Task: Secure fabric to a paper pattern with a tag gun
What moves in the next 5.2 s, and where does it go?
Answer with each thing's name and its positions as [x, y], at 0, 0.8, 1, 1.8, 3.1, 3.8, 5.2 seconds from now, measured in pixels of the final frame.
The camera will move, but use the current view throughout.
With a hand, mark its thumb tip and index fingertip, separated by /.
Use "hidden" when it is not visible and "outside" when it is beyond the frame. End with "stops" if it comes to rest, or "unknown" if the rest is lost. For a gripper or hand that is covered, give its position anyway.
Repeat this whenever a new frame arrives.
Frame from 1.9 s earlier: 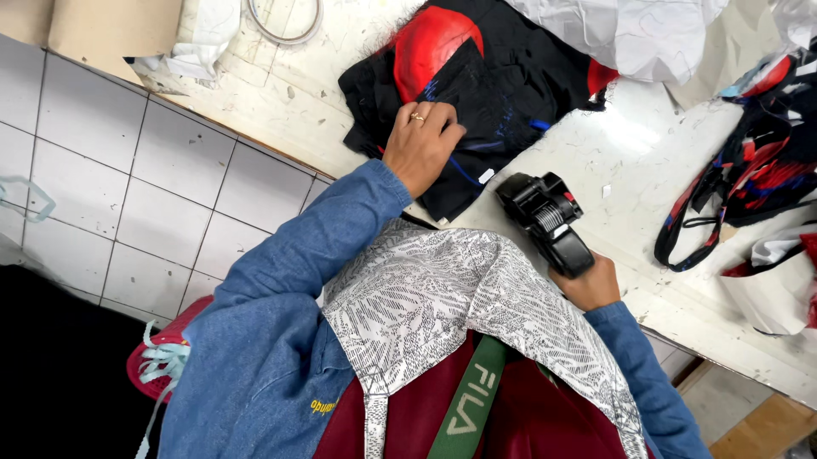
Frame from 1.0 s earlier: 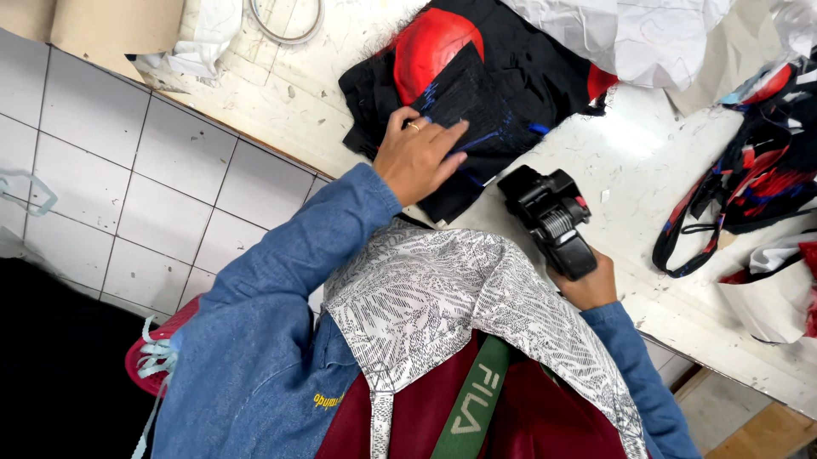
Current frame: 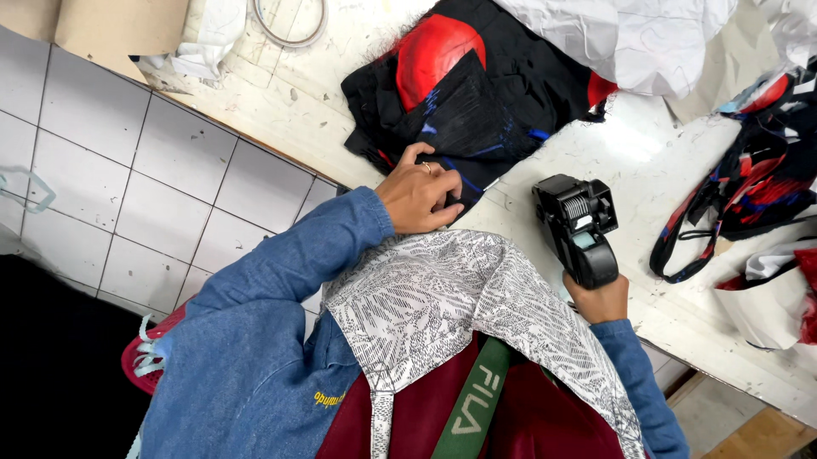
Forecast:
black label gun: [578, 226] [529, 217] [558, 231] [537, 220] [572, 227] [576, 227] [567, 221]
left hand: [460, 200]/[457, 189] [455, 141]/[461, 122] [452, 163]/[453, 156] [463, 159]/[465, 137] [458, 159]/[457, 150] [467, 189]/[463, 180] [455, 158]/[458, 145]
right hand: [560, 277]/[574, 276] [533, 271]/[549, 260] [546, 279]/[562, 277] [530, 270]/[551, 262] [552, 275]/[571, 272] [559, 273]/[574, 270] [555, 270]/[571, 265]

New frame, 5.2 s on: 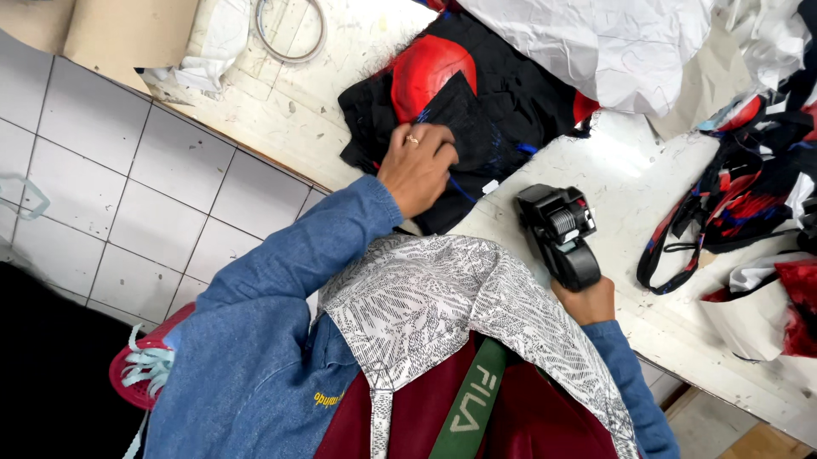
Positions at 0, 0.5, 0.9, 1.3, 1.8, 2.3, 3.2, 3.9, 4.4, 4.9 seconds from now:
black label gun: [559, 231] [550, 226] [525, 220] [553, 228] [572, 228] [575, 229] [568, 232] [547, 228] [554, 226] [568, 229]
left hand: [450, 168]/[452, 156] [446, 164]/[452, 148] [445, 149]/[451, 131] [459, 177]/[458, 161] [458, 198]/[454, 185] [457, 195]/[451, 184] [445, 173]/[445, 164] [457, 182]/[449, 168] [453, 183]/[450, 170] [459, 196]/[454, 185]
right hand: [548, 279]/[563, 274] [541, 278]/[557, 270] [532, 275]/[548, 256] [542, 272]/[555, 263] [553, 273]/[567, 265] [552, 276]/[568, 269] [553, 280]/[567, 278] [539, 272]/[553, 263] [544, 277]/[557, 262] [550, 276]/[564, 267]

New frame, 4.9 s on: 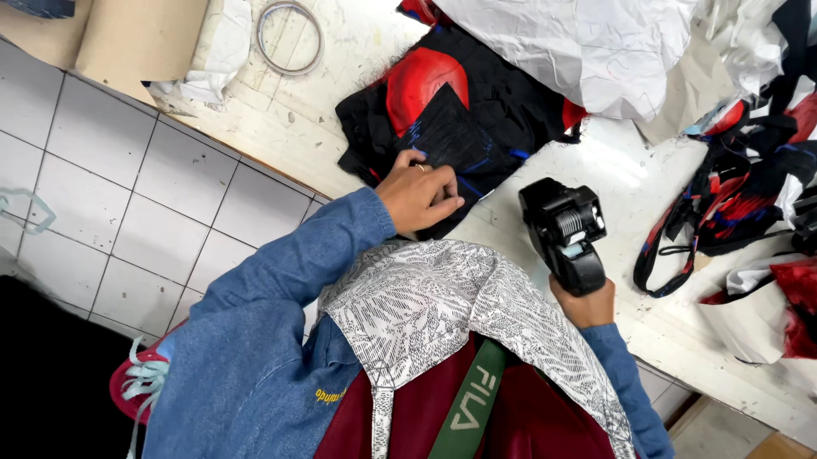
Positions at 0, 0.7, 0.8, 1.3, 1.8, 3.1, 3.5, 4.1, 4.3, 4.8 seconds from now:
black label gun: [566, 232] [519, 225] [543, 231] [535, 231] [535, 231] [565, 227] [580, 229] [591, 224] [532, 226] [545, 228]
left hand: [456, 199]/[451, 188] [431, 157]/[436, 138] [431, 163]/[437, 147] [427, 161]/[436, 143] [426, 160]/[434, 140] [452, 188]/[444, 185] [439, 184]/[441, 173] [450, 202]/[446, 192] [443, 170]/[448, 150] [456, 181]/[453, 166]
right hand: [548, 279]/[562, 270] [528, 276]/[543, 261] [536, 281]/[553, 272] [537, 277]/[550, 270] [537, 281]/[551, 272] [546, 274]/[562, 262] [556, 276]/[571, 267] [562, 271]/[577, 261] [533, 274]/[549, 264] [538, 272]/[552, 262]

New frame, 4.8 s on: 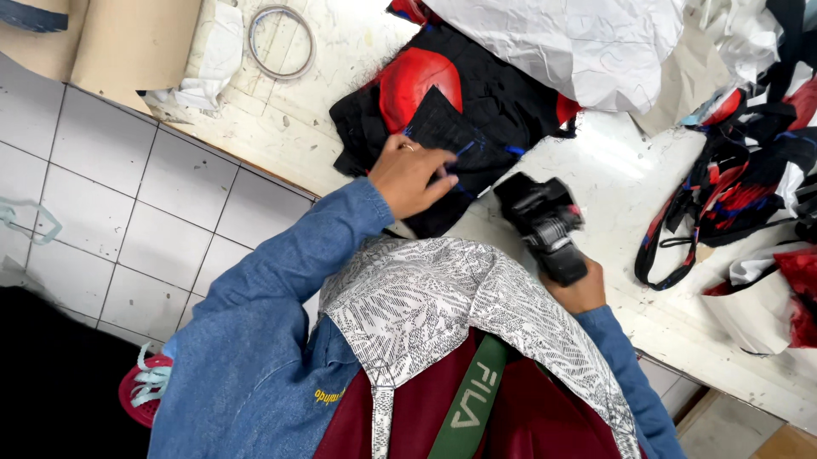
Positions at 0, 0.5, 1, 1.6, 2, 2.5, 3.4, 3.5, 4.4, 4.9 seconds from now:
black label gun: [544, 224] [552, 222] [556, 222] [543, 225] [573, 221] [583, 222] [555, 220] [578, 218] [531, 225] [523, 221]
left hand: [451, 181]/[448, 166] [445, 183]/[443, 171] [447, 186]/[443, 175] [449, 174]/[449, 152] [455, 199]/[450, 190] [450, 199]/[446, 192] [423, 163]/[432, 144] [431, 174]/[435, 160] [426, 155]/[433, 134] [426, 156]/[432, 131]
right hand: [538, 269]/[552, 259] [544, 269]/[560, 261] [547, 269]/[561, 257] [539, 268]/[548, 260] [555, 268]/[568, 263] [559, 268]/[574, 259] [544, 266]/[557, 254] [562, 265]/[575, 252] [536, 272]/[552, 262] [527, 270]/[543, 253]

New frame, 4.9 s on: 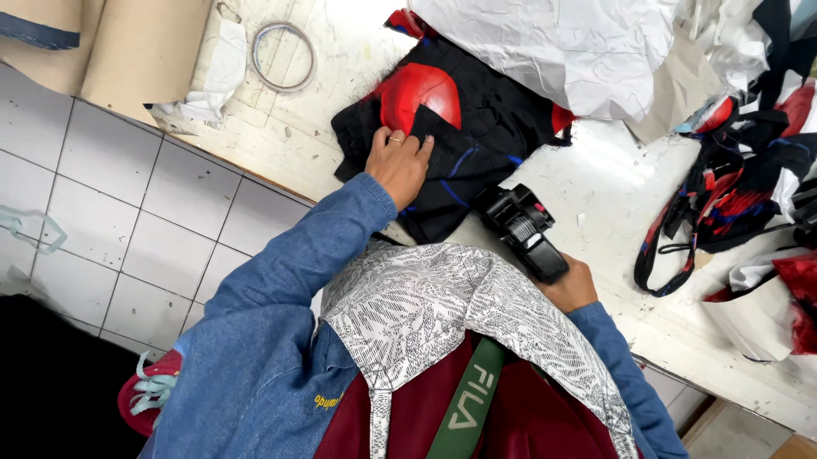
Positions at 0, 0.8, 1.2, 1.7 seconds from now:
black label gun: [522, 229] [590, 229] [559, 227] [547, 230]
left hand: [426, 166]/[432, 141] [446, 208]/[444, 197] [424, 175]/[431, 156] [422, 166]/[431, 147]
right hand: [527, 278]/[543, 261] [568, 275]/[582, 265] [549, 277]/[565, 266] [544, 278]/[560, 268]

